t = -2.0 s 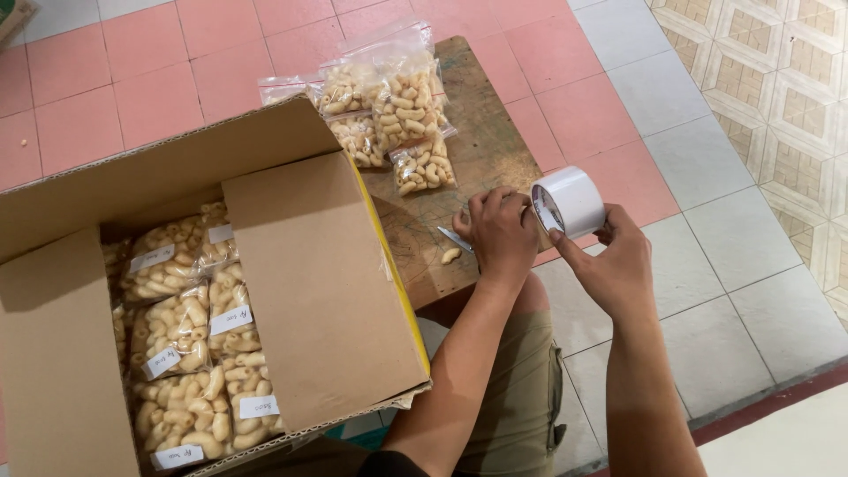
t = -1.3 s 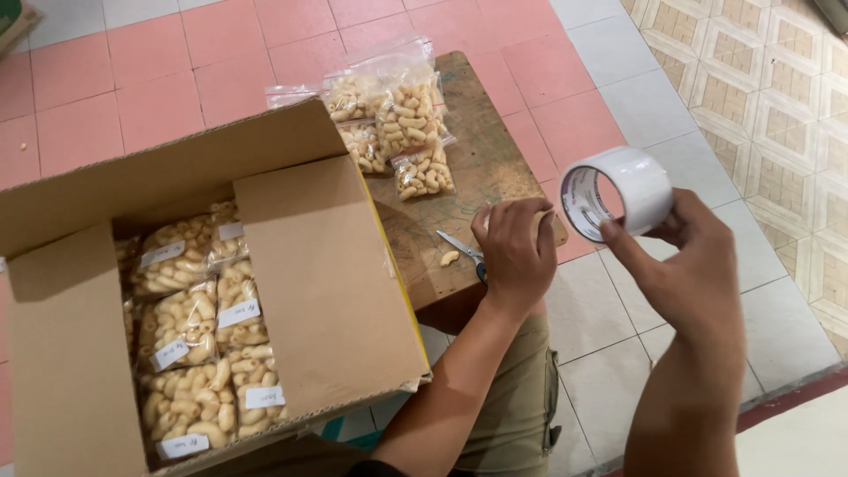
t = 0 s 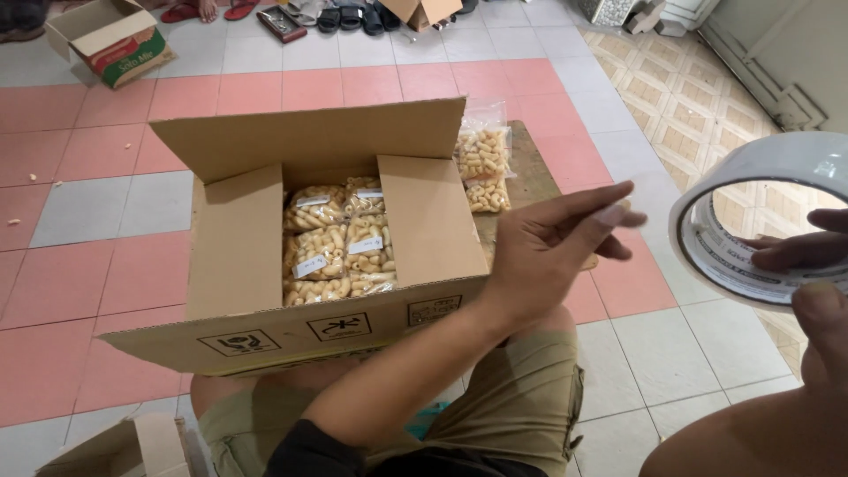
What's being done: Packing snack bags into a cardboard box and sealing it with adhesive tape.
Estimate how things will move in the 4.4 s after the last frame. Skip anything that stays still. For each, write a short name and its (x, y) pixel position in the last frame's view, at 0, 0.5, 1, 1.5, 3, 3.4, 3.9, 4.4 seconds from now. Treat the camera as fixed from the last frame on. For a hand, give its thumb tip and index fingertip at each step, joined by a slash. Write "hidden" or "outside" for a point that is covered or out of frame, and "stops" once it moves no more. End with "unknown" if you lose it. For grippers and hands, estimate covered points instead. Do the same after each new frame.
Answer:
roll of clear adhesive tape: (768, 221) (546, 161) (291, 81) (293, 102) (365, 144) (331, 136) (369, 149) (303, 199)
large cardboard box with printed symbols: (331, 245) (331, 245) (331, 245) (344, 220) (350, 224) (344, 222) (364, 236) (367, 247)
left hand: (616, 218)/(625, 186) (370, 159)/(376, 143) (201, 134)/(208, 87) (190, 103)/(216, 118) (308, 169)/(320, 159) (281, 135)/(282, 135) (265, 139)/(265, 145) (242, 193)/(251, 195)
right hand: (809, 288)/(817, 214) (562, 234)/(573, 151) (308, 137)/(326, 91) (299, 146)/(312, 94) (364, 90)/(371, 103) (329, 88)/(333, 91) (362, 143)/(388, 146) (320, 216)/(322, 173)

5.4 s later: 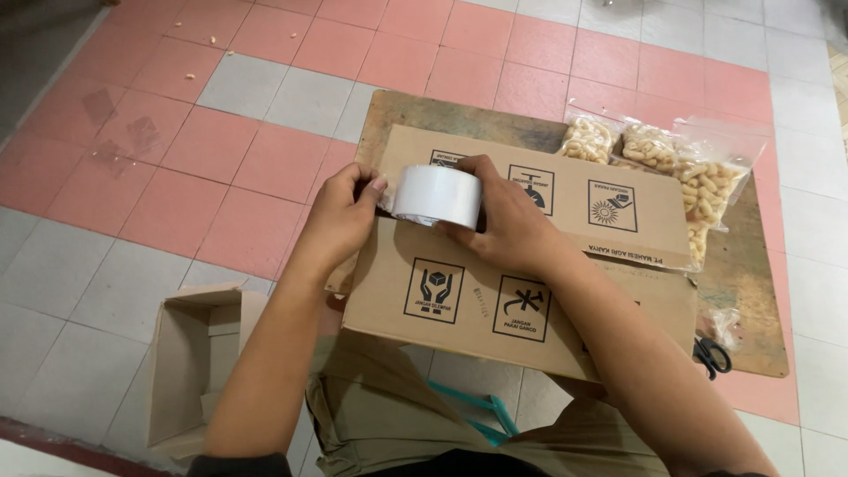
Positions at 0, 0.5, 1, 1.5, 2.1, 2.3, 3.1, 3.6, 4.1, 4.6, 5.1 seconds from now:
roll of clear adhesive tape: (437, 197) (435, 196) (435, 191) (420, 200) (423, 196) (435, 197) (428, 195) (438, 201) (438, 208) (476, 213) (492, 217)
left hand: (380, 180)/(385, 187) (384, 172)/(383, 179) (373, 179)/(375, 190) (359, 180)/(364, 191) (328, 178)/(334, 189) (347, 183)/(351, 194) (357, 205)/(361, 212) (377, 211)/(381, 217) (369, 191)/(379, 165) (383, 196)/(392, 164) (391, 190)/(397, 166)
right hand: (445, 232)/(456, 170) (445, 228)/(461, 172) (436, 231)/(459, 183) (424, 233)/(452, 181) (445, 224)/(456, 170) (460, 218)/(473, 165) (450, 222)/(447, 153) (463, 228)/(445, 156) (446, 251)/(447, 165) (497, 243)/(462, 166) (516, 259)/(523, 195)

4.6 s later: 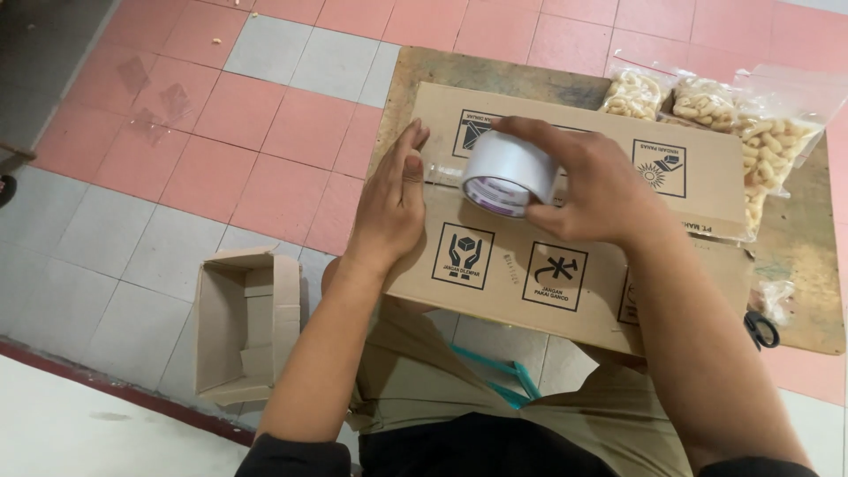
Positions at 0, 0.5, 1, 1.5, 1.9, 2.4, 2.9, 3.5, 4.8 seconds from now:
roll of clear adhesive tape: (509, 174) (522, 177) (575, 185) (639, 200) (637, 210) (646, 213) (642, 212) (671, 224) (821, 253)
left hand: (411, 156)/(420, 123) (419, 150)/(425, 126) (426, 151)/(429, 127) (433, 151)/(429, 129) (523, 144)/(471, 112) (584, 188)/(538, 144) (586, 263)/(541, 144) (586, 257)/(542, 142) (587, 250)/(545, 146)
right hand: (530, 205)/(495, 123) (549, 224)/(560, 154) (592, 222)/(627, 146) (642, 224)/(689, 163) (660, 240)/(676, 178) (680, 232)/(717, 184) (669, 238)/(707, 195) (698, 246)/(747, 202) outside

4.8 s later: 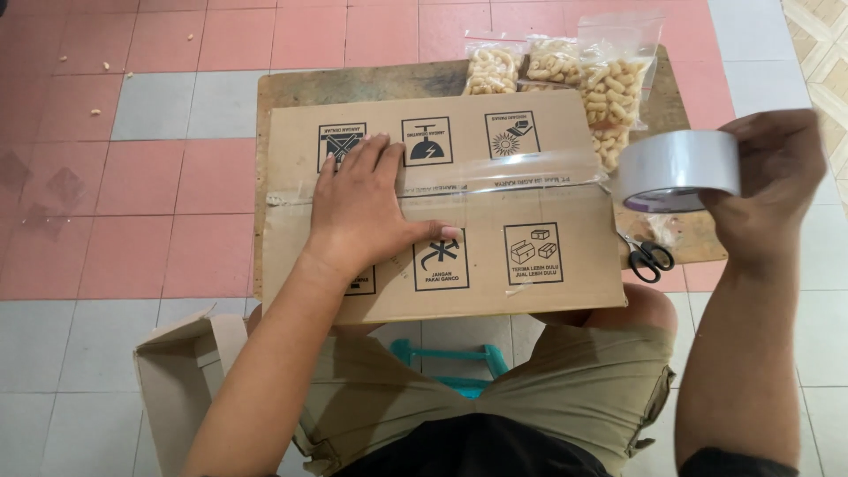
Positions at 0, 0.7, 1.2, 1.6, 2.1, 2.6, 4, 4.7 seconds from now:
roll of clear adhesive tape: (677, 171) (657, 184) (627, 197) (632, 195) (640, 197) (640, 197) (618, 204) (633, 199)
left hand: (460, 230)/(398, 141) (457, 226)/(399, 140) (460, 225)/(403, 137) (460, 218)/(407, 137) (460, 221)/(415, 143) (551, 228)/(565, 174) (612, 224)/(612, 195) (612, 228)/(609, 200)
right hand: (706, 173)/(750, 138) (692, 189)/(675, 152) (645, 200)/(642, 172) (648, 195)/(633, 146) (526, 215)/(549, 149) (567, 203)/(586, 142) (632, 211)/(605, 183) (635, 208)/(638, 165)

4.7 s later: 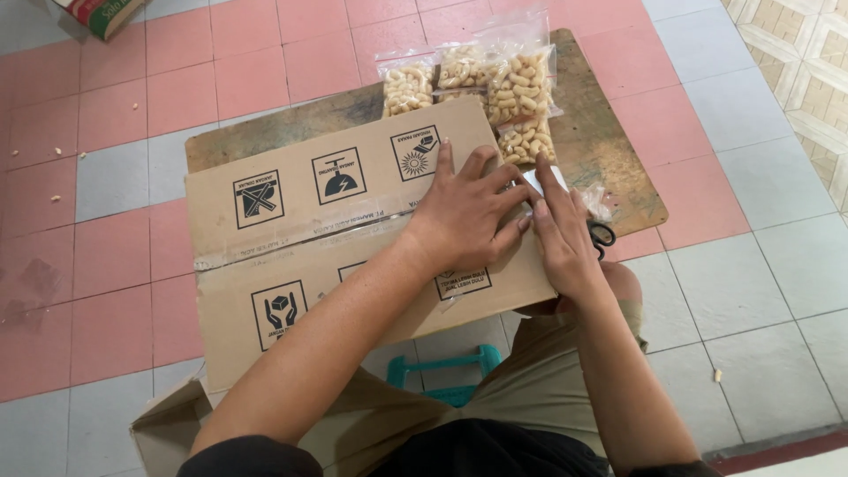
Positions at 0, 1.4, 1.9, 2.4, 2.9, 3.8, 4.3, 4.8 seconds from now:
large cardboard box with printed symbols: (368, 236) (348, 241) stops
black-handled scissors: (599, 235) (577, 230) (592, 236) (609, 261) (555, 247) (552, 230) stops
left hand: (526, 224)/(523, 196) (534, 174)/(535, 165) (527, 176)/(535, 160) (516, 171)/(535, 150) (517, 164)/(537, 167) (543, 182)/(534, 177) stops
right hand: (539, 202)/(539, 158) (583, 251)/(590, 224) (597, 262)/(607, 242) (615, 275)/(588, 262) (560, 243)/(545, 259) (553, 223)/(548, 247) (549, 229)/(548, 249) (547, 234)/(546, 253)

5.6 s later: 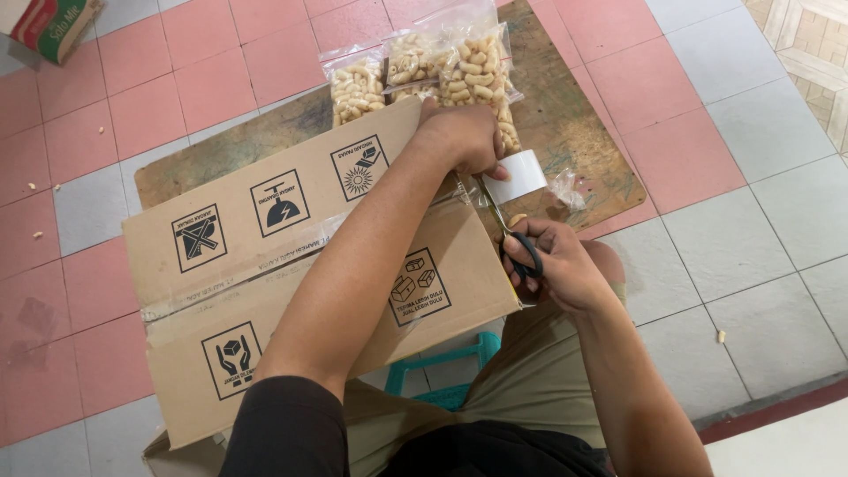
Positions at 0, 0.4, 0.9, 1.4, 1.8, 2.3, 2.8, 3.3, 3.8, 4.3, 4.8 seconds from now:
roll of clear adhesive tape: (515, 176) (519, 164) (540, 157) (500, 177) (455, 304) (437, 335) (486, 334) (596, 315) (655, 247) (689, 195) (670, 189)
left hand: (505, 178)/(502, 166) (504, 169)/(500, 169) (509, 172)/(520, 156) (470, 191)/(483, 168) (405, 290)/(441, 257) (393, 325)/(415, 263) (425, 279)/(435, 259) (519, 259)/(519, 242) (594, 177)/(596, 186) (639, 124)/(629, 132) (613, 143)/(608, 137)
right hand: (502, 241)/(506, 254) (500, 256)/(503, 259) (522, 271)/(525, 254) (511, 230)/(534, 191) (515, 302)/(517, 235) (504, 332)/(511, 271) (552, 338)/(568, 269) (635, 334)/(678, 264) (635, 291)/(724, 235) (652, 212)/(725, 194) (641, 201)/(690, 187)

